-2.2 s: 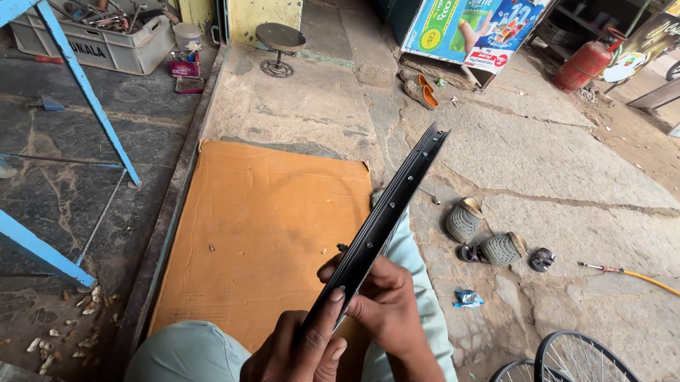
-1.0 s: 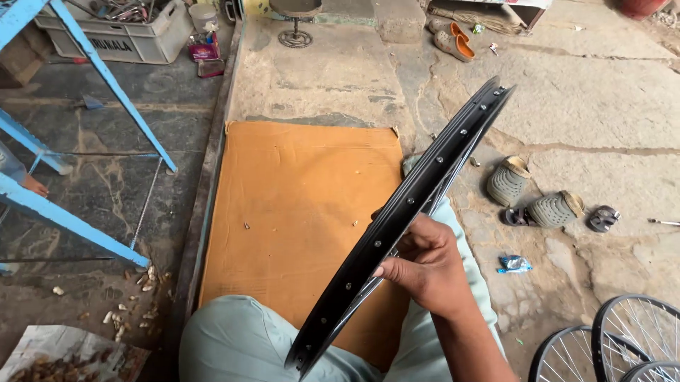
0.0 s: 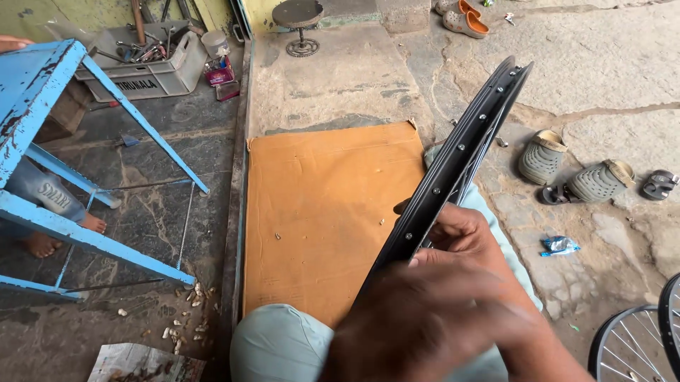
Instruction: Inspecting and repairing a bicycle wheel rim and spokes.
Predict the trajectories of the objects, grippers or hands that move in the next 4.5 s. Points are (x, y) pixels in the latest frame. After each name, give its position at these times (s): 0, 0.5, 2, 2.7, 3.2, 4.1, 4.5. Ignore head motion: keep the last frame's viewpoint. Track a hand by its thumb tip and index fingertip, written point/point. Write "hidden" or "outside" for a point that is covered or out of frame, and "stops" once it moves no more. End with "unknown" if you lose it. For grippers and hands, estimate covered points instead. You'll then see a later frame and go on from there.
black spoked bicycle wheel: (441, 196) (460, 182) (457, 187) (468, 195) (465, 198) (458, 207) (455, 198)
small round metal spoke wrench: hidden (439, 234) hidden hidden hidden (465, 244) (458, 256)
left hand: (482, 328)/(447, 249) (426, 279)/(420, 227) (425, 293)/(417, 242) (442, 310)/(430, 258) (443, 314)/(429, 267) (424, 330)/(415, 289) (417, 320)/(406, 276)
right hand: (412, 263)/(403, 219) (430, 227)/(439, 212) (426, 250)/(414, 217) (459, 254)/(425, 248) (445, 277)/(425, 251) (465, 259)/(465, 240) (441, 265)/(428, 259)

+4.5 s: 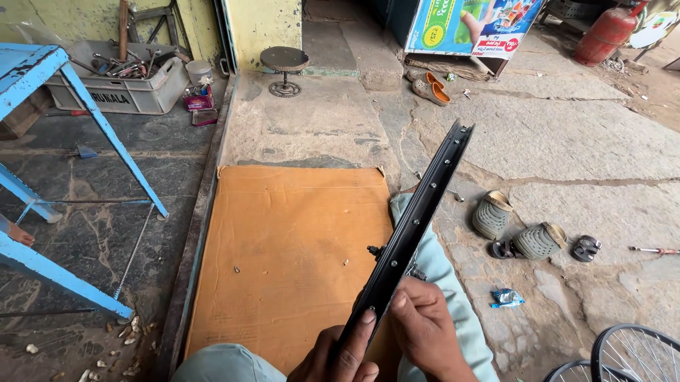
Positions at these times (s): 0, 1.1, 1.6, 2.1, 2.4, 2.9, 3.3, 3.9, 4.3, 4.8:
black spoked bicycle wheel: (409, 242) (414, 243) (414, 245) (409, 244) (411, 246) (412, 245) (410, 254) (407, 246) (417, 257) (417, 248)
small round metal spoke wrench: (412, 297) (394, 328) (395, 324) (396, 318) hidden hidden hidden hidden hidden (412, 325)
left hand: (372, 365)/(363, 318) (378, 371)/(373, 330) (383, 372)/(375, 329) (380, 365)/(372, 324) (386, 370)/(377, 326) (394, 371)/(380, 331) (385, 375)/(356, 328) (386, 376)/(356, 328) (395, 379)/(365, 329) (393, 371)/(364, 322)
right hand: (396, 307)/(384, 300) (372, 326)/(373, 294) (362, 330)/(367, 298) (360, 321)/(363, 292) (379, 338)/(371, 297) (403, 334)/(385, 304) (378, 338)/(372, 303) (410, 329)/(380, 303) (381, 330)/(381, 299) (388, 319)/(393, 299)

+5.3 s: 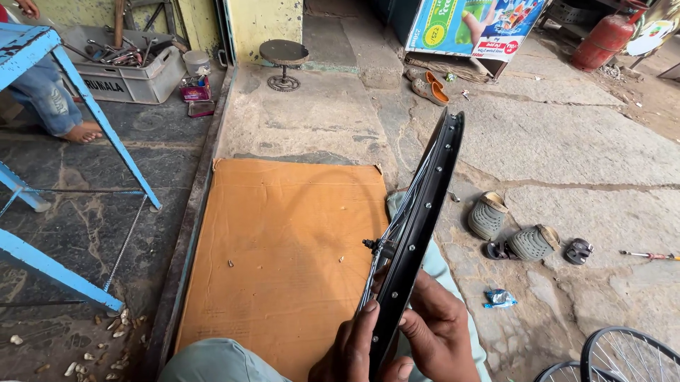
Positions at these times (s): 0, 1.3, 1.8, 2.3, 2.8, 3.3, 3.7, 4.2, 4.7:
black spoked bicycle wheel: (409, 242) (404, 235) (401, 231) (400, 230) (403, 238) (401, 233) (405, 232) (402, 235) (405, 244)
left hand: (401, 360)/(371, 307) (383, 342)/(374, 289) (380, 335)/(370, 287) (380, 335)/(371, 287) (384, 343)/(375, 292) (382, 340)/(373, 291) (390, 341)/(380, 291) (378, 335)/(370, 287) (389, 342)/(354, 291)
right hand: (397, 318)/(391, 275) (360, 305)/(360, 271) (349, 296)/(349, 277) (362, 302)/(357, 272) (362, 297)/(380, 284) (349, 295)/(353, 278) (364, 299)/(370, 277) (393, 306)/(361, 276) (385, 322)/(363, 287)

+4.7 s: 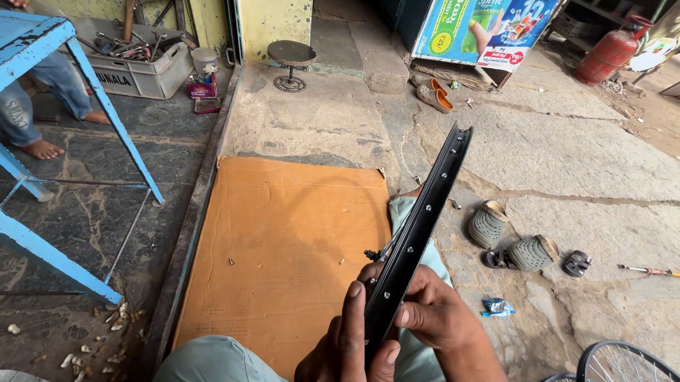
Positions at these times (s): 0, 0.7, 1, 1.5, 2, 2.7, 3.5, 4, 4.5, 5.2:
black spoked bicycle wheel: (410, 244) (410, 246) (410, 242) (407, 250) (408, 246) (379, 242) (385, 240) (393, 235) (387, 238) (373, 240)
small round metal spoke wrench: hidden hidden hidden (370, 294) (371, 289) (373, 281) (375, 280) (381, 286) (375, 283) (362, 278)
left hand: (390, 340)/(357, 288) (398, 346)/(359, 292) (394, 343)/(356, 290) (392, 354)/(352, 300) (385, 355)/(362, 311) (348, 326)/(341, 272) (359, 319)/(356, 266) (367, 323)/(361, 270) (360, 320)/(355, 266) (348, 321)/(343, 268)
right hand: (388, 320)/(367, 285) (419, 295)/(378, 279) (381, 318)/(381, 281) (379, 306)/(370, 288) (372, 294)/(387, 275) (378, 290)/(366, 259) (353, 280)/(358, 244) (354, 284)/(356, 252) (362, 292)/(367, 254) (373, 290)/(370, 248)

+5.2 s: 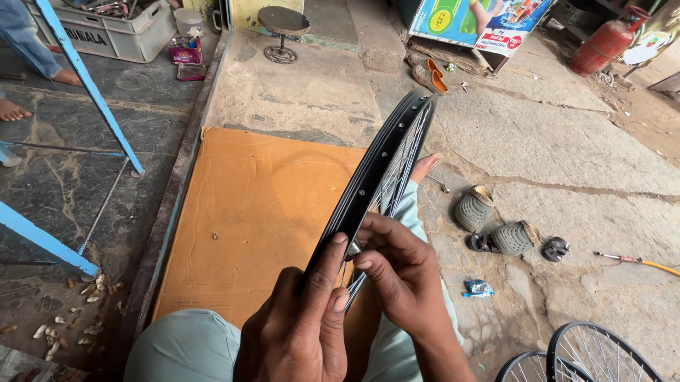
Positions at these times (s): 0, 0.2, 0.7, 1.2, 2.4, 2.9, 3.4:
black spoked bicycle wheel: (368, 210) (374, 212) (396, 218) (402, 231) (403, 233) (390, 234) (391, 229)
small round metal spoke wrench: (353, 249) (362, 254) (399, 269) hidden (439, 298) hidden hidden
left hand: (338, 292)/(335, 237) (343, 301)/(341, 247) (381, 320)/(376, 270) (387, 349)/(378, 295) (371, 349)/(363, 312) (362, 344)/(355, 305) (357, 340)/(352, 283)
right hand: (365, 262)/(362, 219) (330, 264)/(337, 226) (366, 260)/(382, 247) (363, 299)/(372, 264) (425, 292)/(432, 276) (369, 271)/(370, 254) (394, 279)/(370, 262)

